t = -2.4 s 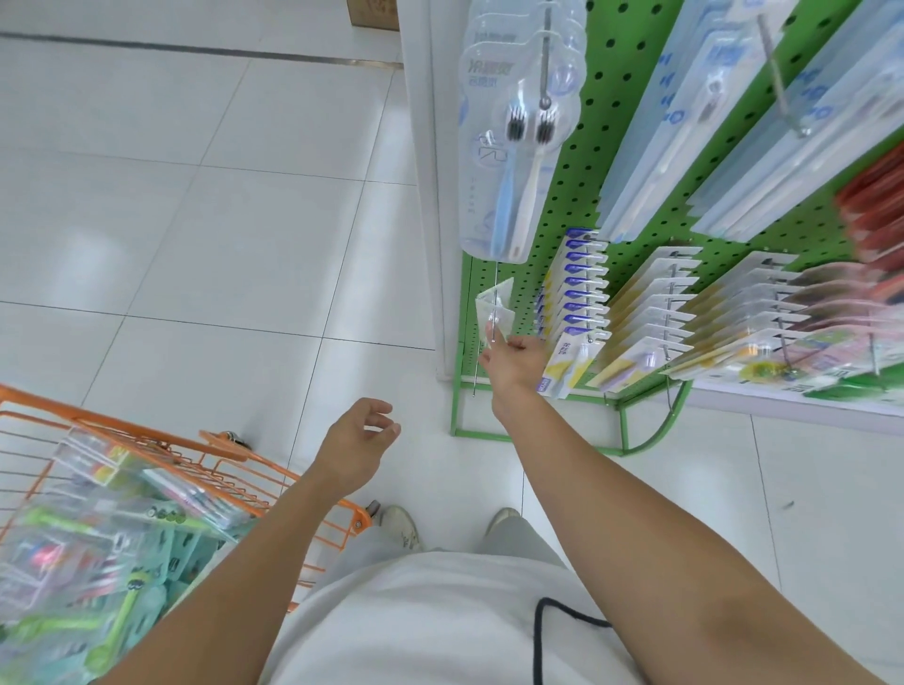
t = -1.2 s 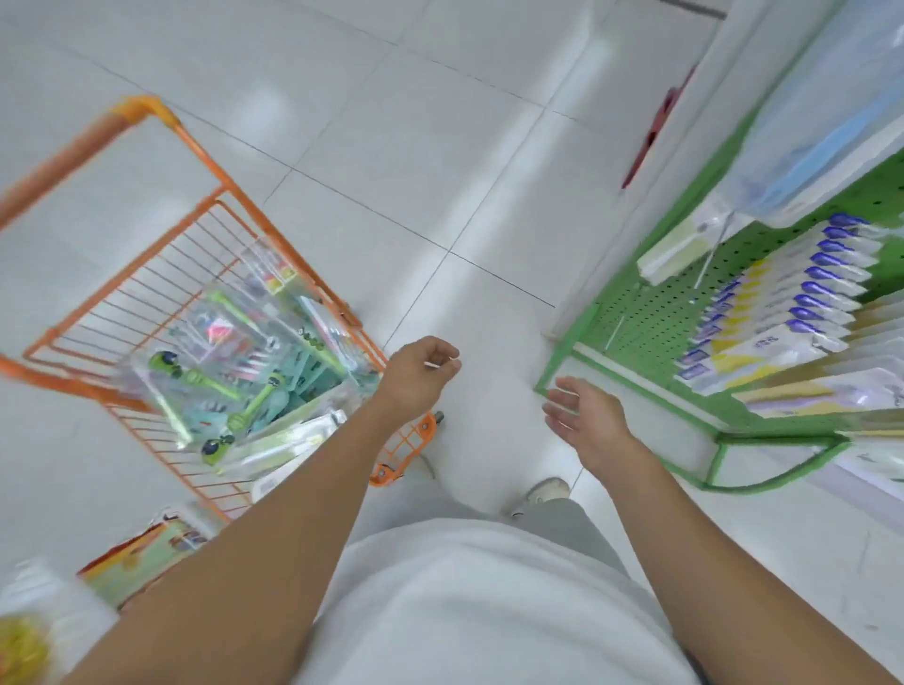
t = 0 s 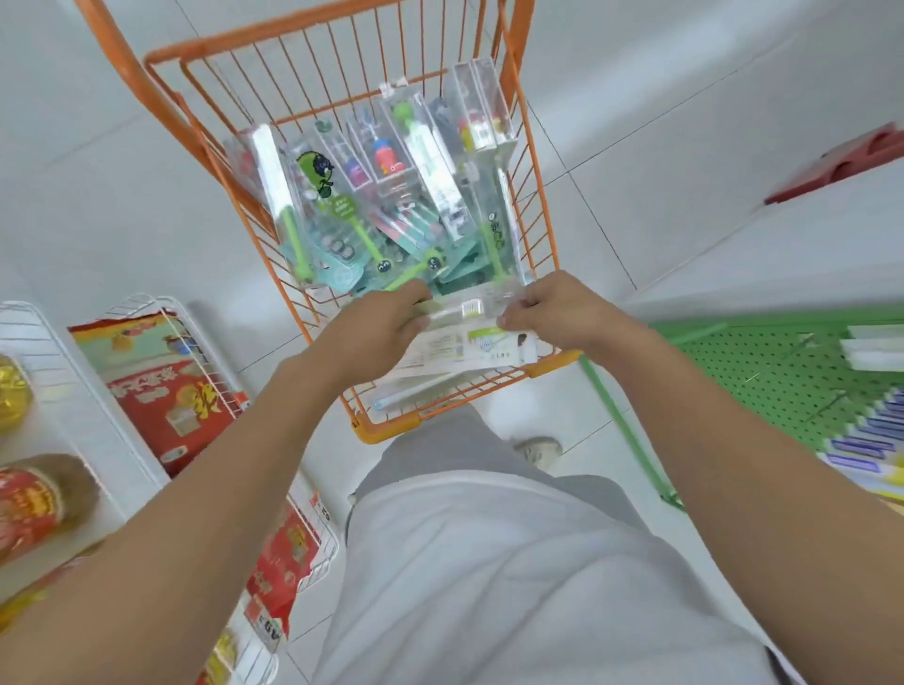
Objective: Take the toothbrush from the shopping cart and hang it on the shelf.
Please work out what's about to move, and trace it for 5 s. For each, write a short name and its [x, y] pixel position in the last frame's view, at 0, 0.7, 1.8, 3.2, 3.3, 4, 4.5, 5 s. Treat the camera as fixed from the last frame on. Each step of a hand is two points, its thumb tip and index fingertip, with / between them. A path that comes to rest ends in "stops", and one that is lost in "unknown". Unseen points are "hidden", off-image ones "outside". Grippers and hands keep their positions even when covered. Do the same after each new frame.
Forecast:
yellow-bristle toothbrush pack: [459, 343] outside outside outside outside hidden hidden hidden
yellow-bristle toothbrush pack: [445, 308] [782, 282] [758, 371] [803, 402] [805, 401] [899, 349] stops
left hand: [425, 315]/[422, 309] outside outside/[890, 426] [829, 416]/[804, 390] [827, 415]/[804, 392] [776, 403]/[755, 388] [456, 357]/[434, 326] [432, 344]/[429, 317]
right hand: [505, 322]/[523, 329] outside outside outside outside outside [567, 387]/[563, 366] [518, 321]/[501, 315]

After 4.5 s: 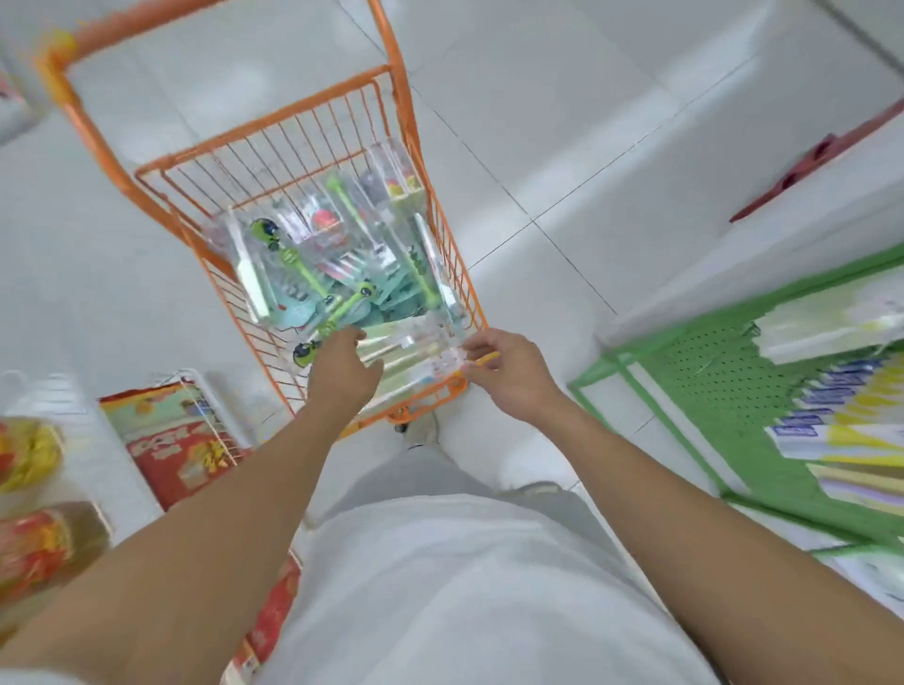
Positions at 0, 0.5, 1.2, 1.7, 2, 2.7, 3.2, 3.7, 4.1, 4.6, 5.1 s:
yellow-bristle toothbrush pack: hidden hidden [386, 351] [386, 351] [367, 345] [639, 396] [797, 438] [807, 387] [850, 344] outside hidden
blue-bristle toothbrush pack: hidden [403, 342] [361, 322] [367, 326] [368, 316] [615, 346] [676, 367] [660, 356] [668, 373] [714, 400] [778, 349]
left hand: [381, 362]/[363, 339] [372, 359]/[371, 338] [322, 319]/[324, 325] [330, 323]/[334, 326] [332, 315]/[336, 318] [669, 392]/[637, 368] [777, 385]/[748, 407] [742, 360]/[721, 368] [749, 377]/[725, 379] [791, 412]/[774, 400] [722, 372]/[706, 358]
right hand: [466, 372]/[463, 355] [443, 331]/[432, 329] [430, 366]/[413, 351] [444, 354]/[424, 343] [414, 331]/[397, 336] [719, 314]/[766, 312] [880, 415]/[871, 413] [854, 368]/[856, 395] outside/[878, 350] [866, 404]/[852, 407] [875, 355]/[863, 365]

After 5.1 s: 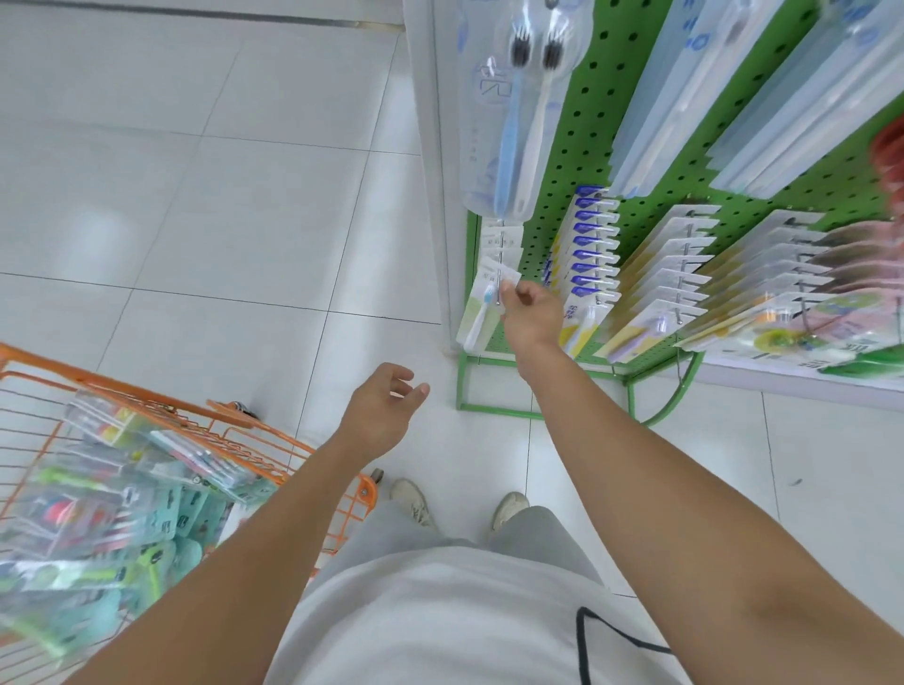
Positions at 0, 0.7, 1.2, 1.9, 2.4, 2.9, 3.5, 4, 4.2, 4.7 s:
blue-bristle toothbrush pack: [484, 306] [503, 291] [503, 291] [503, 291] [503, 291] [503, 291] [503, 291] hidden hidden hidden
pink-bristle toothbrush pack: hidden hidden hidden [196, 568] [204, 564] [160, 629] [424, 426] [485, 366] [486, 346] [497, 289]
blue-bristle toothbrush pack: hidden hidden hidden [226, 548] [223, 553] [229, 539] [391, 432] [418, 389] [422, 390] [457, 368]
left hand: [423, 381]/[412, 376] [228, 548]/[222, 555] [226, 609]/[216, 589] [169, 595]/[162, 603] [166, 592]/[151, 608] [176, 567]/[180, 553] [409, 447]/[398, 427] [439, 384]/[440, 385] [442, 384]/[438, 377] [463, 365]/[463, 365]
right hand: [504, 283]/[500, 297] [280, 534]/[276, 535] [262, 557]/[255, 548] [210, 540]/[199, 509] [252, 543]/[246, 553] [208, 593]/[193, 594] [446, 386]/[466, 332] [507, 316]/[512, 343] [509, 307]/[510, 328] [526, 294]/[538, 292]

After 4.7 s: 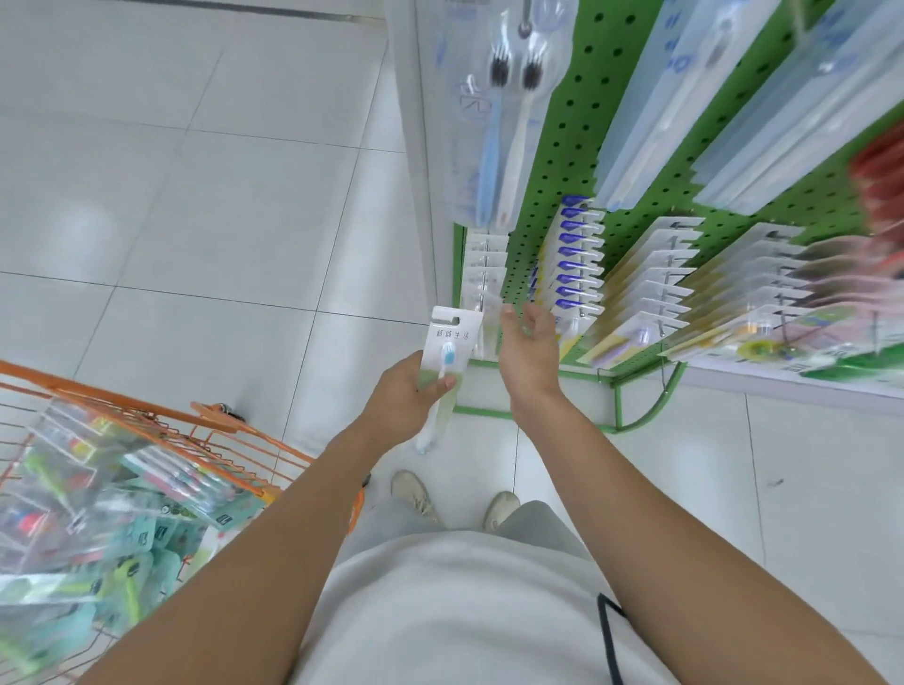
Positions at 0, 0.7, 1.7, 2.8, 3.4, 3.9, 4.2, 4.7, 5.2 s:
blue-bristle toothbrush pack: [442, 376] [466, 357] [486, 328] [486, 328] [486, 328] [486, 328] [486, 328] [486, 328] hidden
pink-bristle toothbrush pack: [201, 596] [201, 596] [201, 596] [197, 585] [210, 584] [220, 589] [184, 566] [378, 419] [470, 380]
left hand: [446, 376]/[446, 376] [451, 374]/[441, 357] [395, 411]/[387, 401] [177, 633]/[167, 612] [198, 622]/[174, 594] [215, 611]/[208, 578] [196, 575]/[184, 587] [381, 423]/[373, 429] [456, 374]/[454, 375]
right hand: [509, 306]/[522, 302] [488, 305]/[489, 322] [497, 307]/[511, 294] [241, 567]/[202, 538] [246, 542]/[209, 533] [208, 580]/[196, 573] [148, 588]/[121, 547] [396, 378]/[392, 384] [493, 327]/[493, 334]

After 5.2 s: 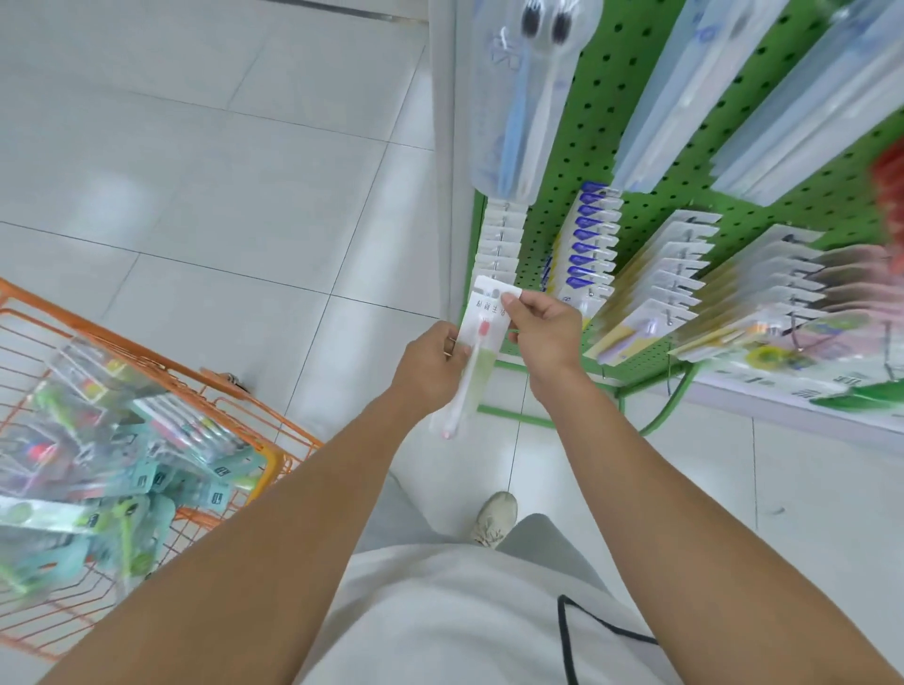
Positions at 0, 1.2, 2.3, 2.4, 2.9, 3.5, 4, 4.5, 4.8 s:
pink-bristle toothbrush pack: [476, 353] [484, 325] stops
orange shopping cart: [120, 473] [120, 473] [149, 520] [165, 536] [271, 617] [344, 649] stops
green cartoon toothbrush in clear box: [265, 439] [265, 439] [265, 439] [265, 439] [265, 439] [265, 439] [479, 526] [459, 505] [557, 476]
green cartoon toothbrush in clear box: [127, 544] [127, 544] [127, 544] [127, 544] [127, 544] [127, 544] [412, 643] [427, 662] [463, 559]
left hand: [462, 344]/[461, 345] [287, 483]/[282, 476] [251, 638]/[253, 657] [278, 655]/[276, 677] outside outside outside outside outside
right hand: [503, 298]/[502, 304] [306, 481]/[307, 483] [317, 547]/[315, 554] [342, 558]/[337, 569] [477, 632]/[466, 643] outside/[467, 674] [441, 653]/[437, 612] [517, 626]/[523, 619] [682, 591]/[685, 596]

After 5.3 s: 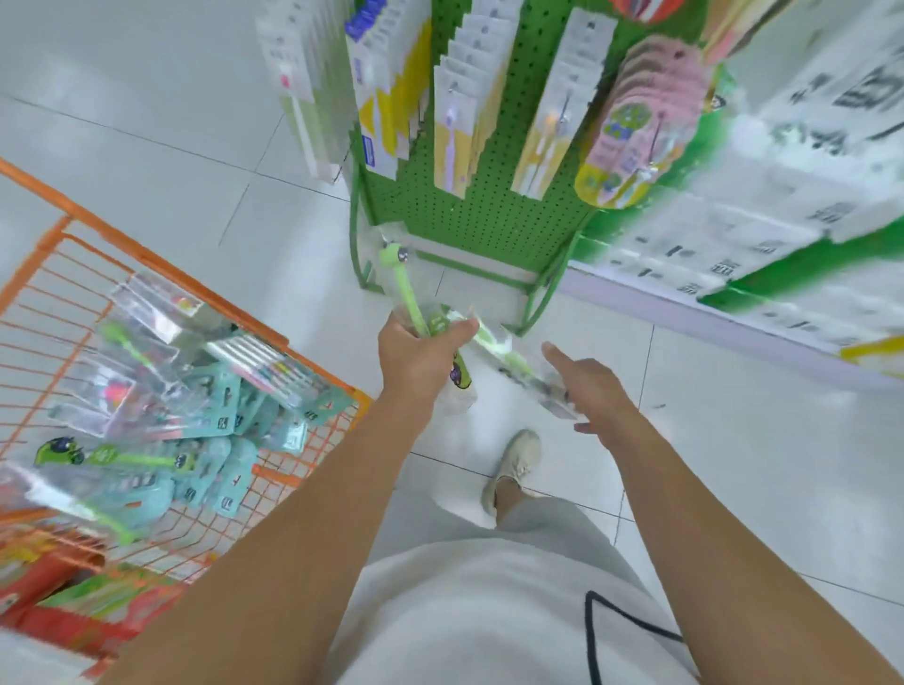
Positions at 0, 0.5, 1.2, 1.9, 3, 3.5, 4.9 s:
green cartoon toothbrush in clear box: [516, 364] [572, 350] [508, 297] [502, 278] [517, 231] [516, 212] [516, 212]
green cartoon toothbrush in clear box: [422, 318] [486, 309] [470, 267] [472, 286] [480, 293] [486, 295] [496, 263]
left hand: [476, 320]/[440, 318] [544, 299]/[537, 303] [508, 275]/[502, 269] [489, 280]/[483, 278] [488, 290]/[489, 279] [484, 299]/[495, 283] [497, 263]/[505, 252]
right hand: [544, 351]/[554, 376] [554, 337]/[539, 319] [508, 273]/[513, 257] [506, 257]/[510, 245] [519, 214]/[524, 208] [522, 238]/[508, 255] [503, 246]/[508, 234]

